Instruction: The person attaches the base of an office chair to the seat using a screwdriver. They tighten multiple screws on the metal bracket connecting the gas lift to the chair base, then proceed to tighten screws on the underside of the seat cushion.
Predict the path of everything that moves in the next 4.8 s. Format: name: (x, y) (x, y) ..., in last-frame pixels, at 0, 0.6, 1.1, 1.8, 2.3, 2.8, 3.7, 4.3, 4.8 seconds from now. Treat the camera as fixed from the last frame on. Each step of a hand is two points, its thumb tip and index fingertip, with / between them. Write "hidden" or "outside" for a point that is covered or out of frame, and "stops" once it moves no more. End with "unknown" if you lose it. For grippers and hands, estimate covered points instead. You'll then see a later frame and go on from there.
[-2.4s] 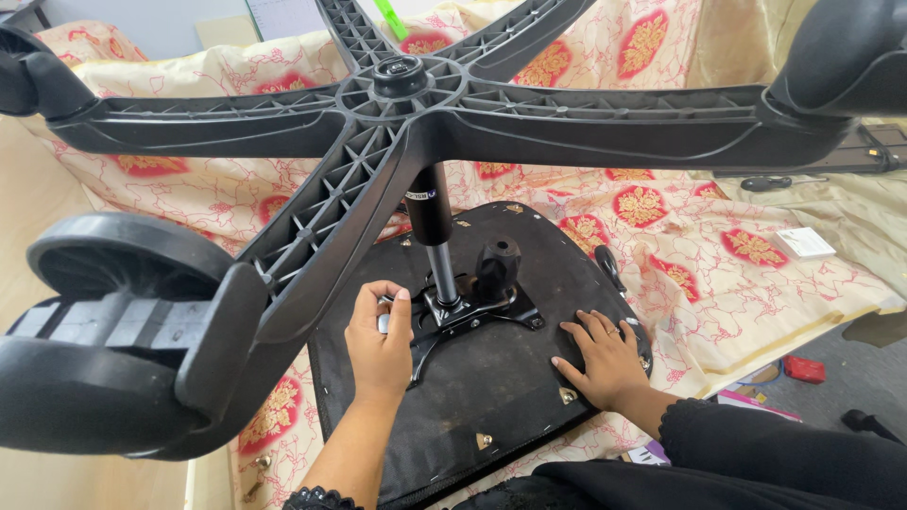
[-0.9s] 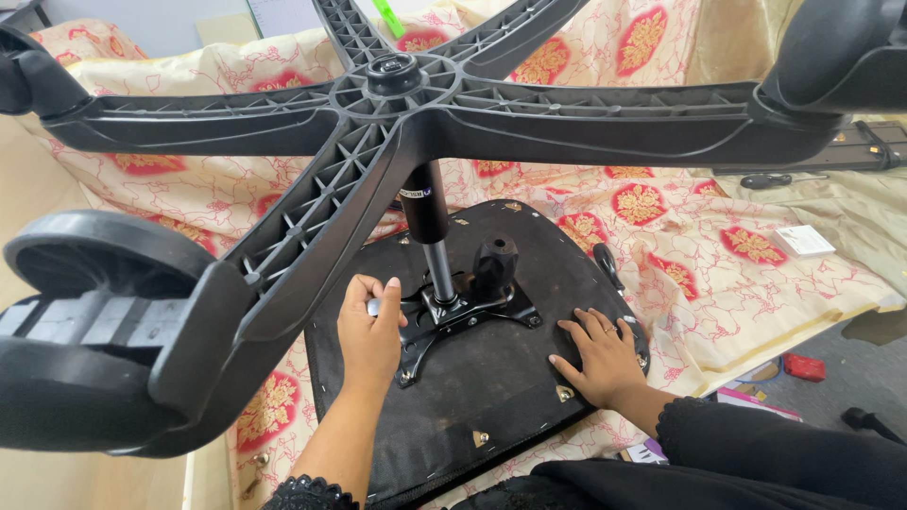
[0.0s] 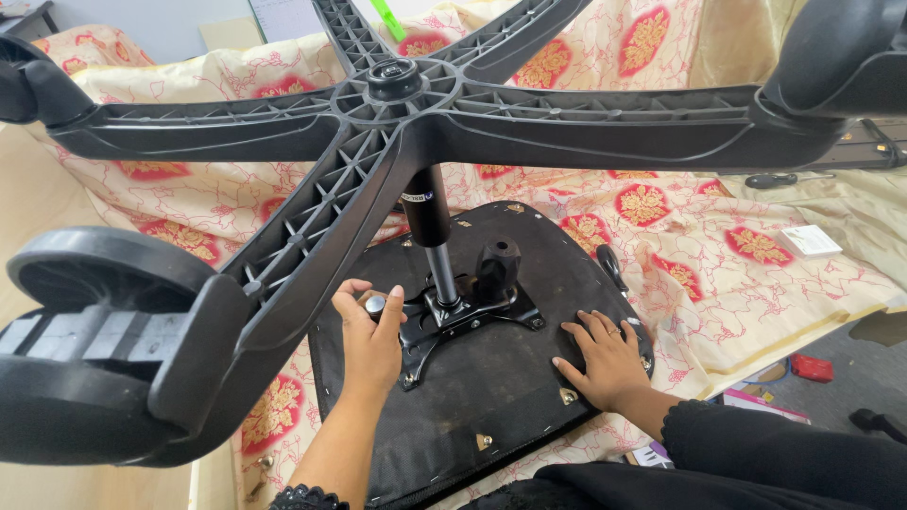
red and black screwdriver: (376, 305) (376, 297) (382, 308) hidden hidden (392, 323) (391, 310) hidden hidden
left hand: (398, 293)/(373, 290) (386, 294)/(382, 274) (403, 294)/(398, 279) (388, 290)/(393, 271) (406, 293)/(415, 276) (418, 308)/(410, 299) (400, 302)/(403, 297) (400, 281)/(412, 312) (422, 291)/(406, 294)

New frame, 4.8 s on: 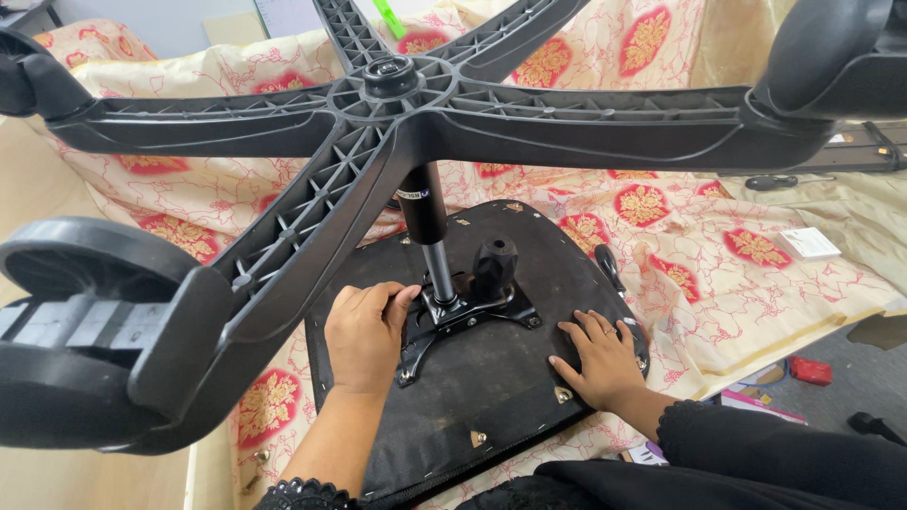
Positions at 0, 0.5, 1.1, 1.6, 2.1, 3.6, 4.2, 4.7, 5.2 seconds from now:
red and black screwdriver: hidden (369, 311) (383, 313) (397, 316) hidden (391, 310) (383, 299) (384, 306) (384, 313)
left hand: (417, 289)/(401, 292) (382, 290)/(384, 293) (375, 295)/(392, 284) (418, 305)/(406, 293) (394, 296)/(401, 274) (413, 298)/(400, 300) (390, 296)/(396, 286) (370, 296)/(388, 294) (374, 299)/(389, 310)

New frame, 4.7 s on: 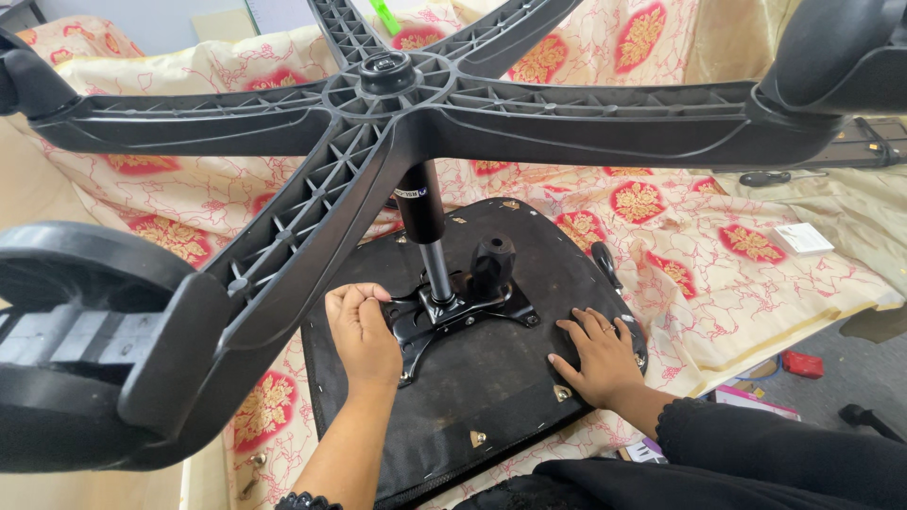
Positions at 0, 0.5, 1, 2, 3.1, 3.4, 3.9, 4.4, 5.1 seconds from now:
red and black screwdriver: (382, 307) (382, 314) (367, 304) (371, 302) (370, 309) (377, 301) (387, 290) (373, 295) (379, 312)
left hand: (367, 296)/(386, 295) (371, 300)/(387, 311) (379, 284)/(365, 297) (385, 275)/(368, 288) (391, 279)/(378, 305) (375, 277)/(384, 273) (408, 269)/(409, 265) (391, 270)/(370, 279) (387, 278)/(399, 296)

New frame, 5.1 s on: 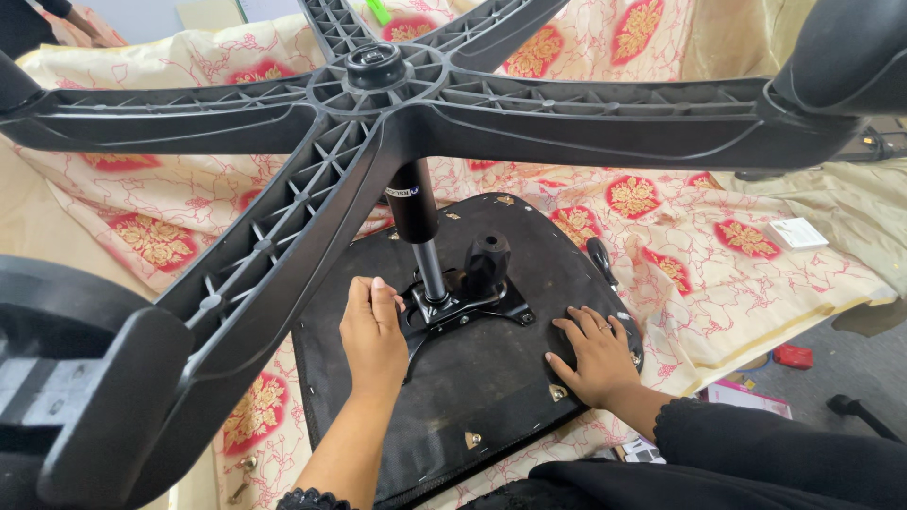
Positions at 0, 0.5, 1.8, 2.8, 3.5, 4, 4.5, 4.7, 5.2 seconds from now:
left hand: (379, 280)/(392, 298) (397, 296)/(385, 320) (371, 281)/(376, 272) (393, 287)/(382, 286) (403, 292)/(387, 295) (414, 300)/(389, 267) (410, 315)/(406, 305) (402, 318)/(403, 307) (403, 314)/(403, 311)
right hand: (551, 358)/(557, 323) (551, 360)/(557, 326) (551, 358)/(557, 323) (550, 357)/(556, 322) (552, 358)/(557, 323) (407, 335)/(383, 309) (366, 316)/(380, 295) (362, 323)/(363, 295) (364, 327)/(357, 314)

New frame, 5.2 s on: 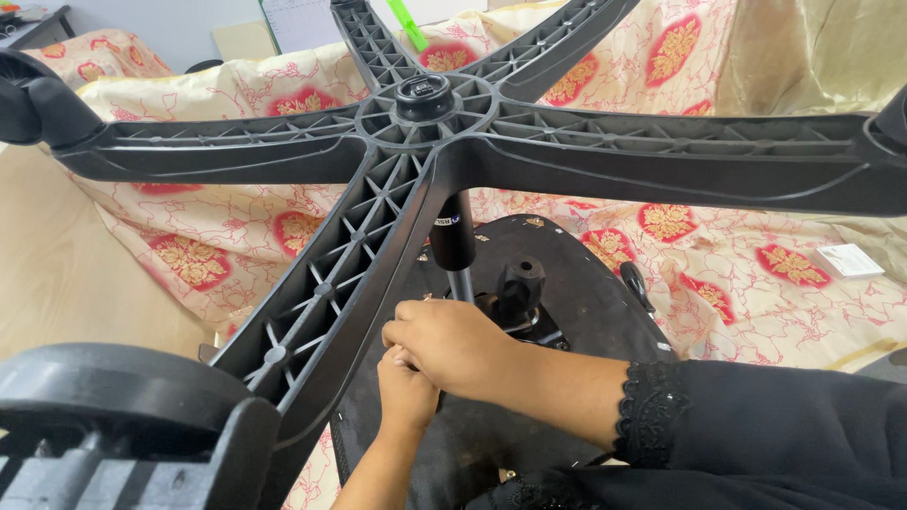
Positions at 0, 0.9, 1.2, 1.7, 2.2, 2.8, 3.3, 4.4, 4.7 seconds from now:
red and black screwdriver: (411, 360) (404, 353) (400, 352) (404, 359) (409, 366) (408, 353) hidden (458, 379) (504, 410)
left hand: (439, 343)/(439, 340) (440, 355)/(434, 340) (434, 350)/(433, 334) (441, 345)/(439, 352) (437, 351)/(431, 348) (442, 350)/(445, 339) (446, 350)/(449, 334) (443, 432)/(416, 392) (453, 445)/(421, 401)
right hand: (405, 361)/(398, 348) (401, 359)/(404, 341) (399, 372)/(394, 340) (405, 360)/(416, 340) (417, 374)/(407, 358) (394, 367)/(425, 355) (416, 366)/(407, 354) (457, 391)/(473, 352) (528, 423)/(543, 389)

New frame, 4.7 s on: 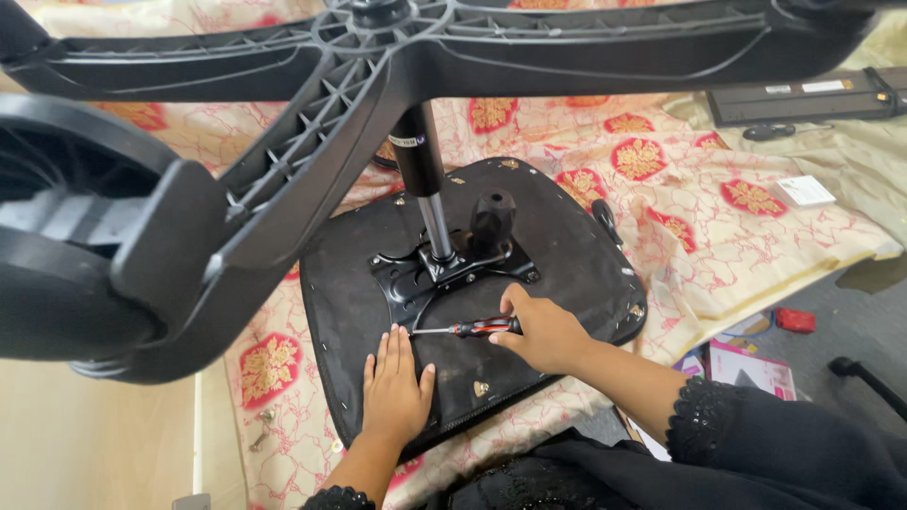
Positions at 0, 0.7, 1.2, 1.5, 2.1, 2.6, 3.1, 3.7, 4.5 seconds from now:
red and black screwdriver: (473, 329) (569, 281) (595, 242) (606, 238) (618, 232) (623, 209) (573, 114) (532, 115) (507, 127)
black office chair with wheeled base: (417, 153) (417, 153) (417, 153) (417, 153) (458, 108) (466, 103) (424, 150) stops
left hand: (429, 368)/(398, 330) (433, 360)/(403, 323) (477, 321)/(448, 292) (555, 179)/(556, 164) (574, 87)/(571, 75) (586, 108)/(575, 99) (517, 193)/(547, 190) (571, 273)/(554, 262) (508, 297)/(490, 301)
right hand: (495, 338)/(509, 309) (602, 305)/(592, 307) (626, 258)/(622, 265) (637, 251)/(630, 257) (644, 241)/(638, 244) (647, 209)/(638, 205) (582, 99)/(588, 93) (529, 103)/(533, 89) (501, 121)/(493, 108)

